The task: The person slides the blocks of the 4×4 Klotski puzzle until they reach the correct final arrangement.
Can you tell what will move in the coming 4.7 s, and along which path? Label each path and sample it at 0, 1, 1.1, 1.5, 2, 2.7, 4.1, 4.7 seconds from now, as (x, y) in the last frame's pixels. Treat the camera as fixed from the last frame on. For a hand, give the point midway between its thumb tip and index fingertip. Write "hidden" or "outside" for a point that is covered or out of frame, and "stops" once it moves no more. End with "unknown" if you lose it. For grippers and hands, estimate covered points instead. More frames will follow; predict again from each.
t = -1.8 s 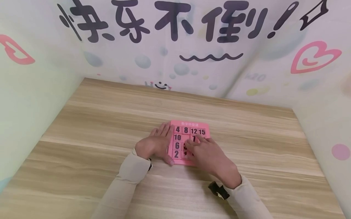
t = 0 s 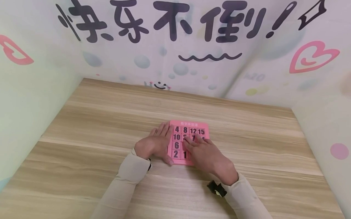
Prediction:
pink number 10 tile: (177, 137) (177, 137) (177, 137) (177, 137) (177, 138) (176, 143) stops
pink number 6 tile: (177, 145) (180, 146) (182, 146) (185, 146) hidden hidden (185, 146) hidden
right hand: (186, 148) (179, 156) (180, 156) (183, 155) (176, 148) (174, 152) (182, 146) (177, 147)

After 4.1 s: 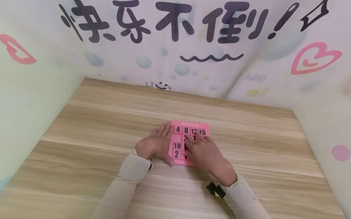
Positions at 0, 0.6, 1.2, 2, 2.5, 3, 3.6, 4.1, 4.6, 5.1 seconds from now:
pink number 3 tile: (185, 139) (180, 138) stops
pink number 6 tile: (186, 147) hidden hidden (186, 146) (186, 146) (186, 142) (186, 141) stops
right hand: (184, 147) (178, 148) (178, 146) (187, 151) (185, 156) (185, 153) (182, 144) (179, 153) (185, 151) (180, 152)

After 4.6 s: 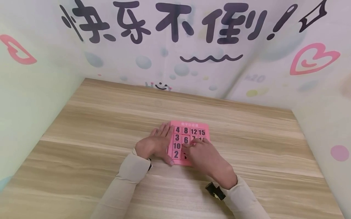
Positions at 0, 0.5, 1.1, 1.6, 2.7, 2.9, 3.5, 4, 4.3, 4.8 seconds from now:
pink number 10 tile: (177, 146) (177, 146) (179, 146) (183, 147) stops
pink number 2 tile: (176, 155) (176, 155) (176, 155) (176, 155) (177, 154) (177, 154) (176, 153) (177, 147) stops
right hand: (185, 151) (180, 152) (181, 154) (184, 153) (176, 166) (177, 167) (178, 163) (179, 156) (178, 155) (184, 164)

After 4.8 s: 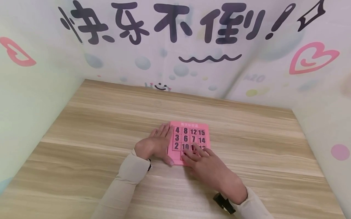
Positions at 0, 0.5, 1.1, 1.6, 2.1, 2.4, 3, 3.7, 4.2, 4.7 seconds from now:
pink number 1 tile: (185, 155) (185, 156) (181, 155) (179, 155) stops
pink number 5 tile: hidden (193, 156) (193, 156) hidden hidden hidden (193, 156) (187, 156) stops
right hand: (184, 164) (185, 167) (182, 168) (178, 168) (176, 167) (183, 163) (193, 167) (187, 167) unknown

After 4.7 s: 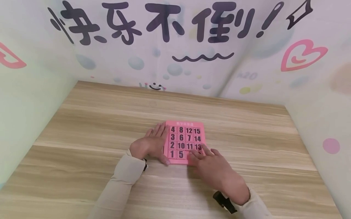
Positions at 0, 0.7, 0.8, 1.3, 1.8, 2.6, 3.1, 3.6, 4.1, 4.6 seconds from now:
pink number 9 tile: hidden (199, 155) (199, 155) (198, 156) (197, 155) (194, 155) (190, 155) stops
right hand: (189, 162) (201, 165) (201, 165) (201, 164) (198, 165) (193, 164) (190, 164) (191, 156) (197, 154) (196, 155)

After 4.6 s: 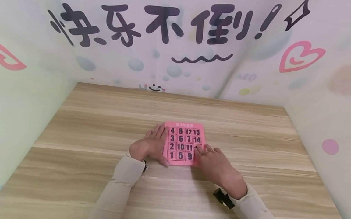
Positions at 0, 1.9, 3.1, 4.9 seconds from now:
pink number 13 tile: (197, 148) (198, 156) stops
right hand: (196, 156) (196, 166) (193, 149) (197, 155)

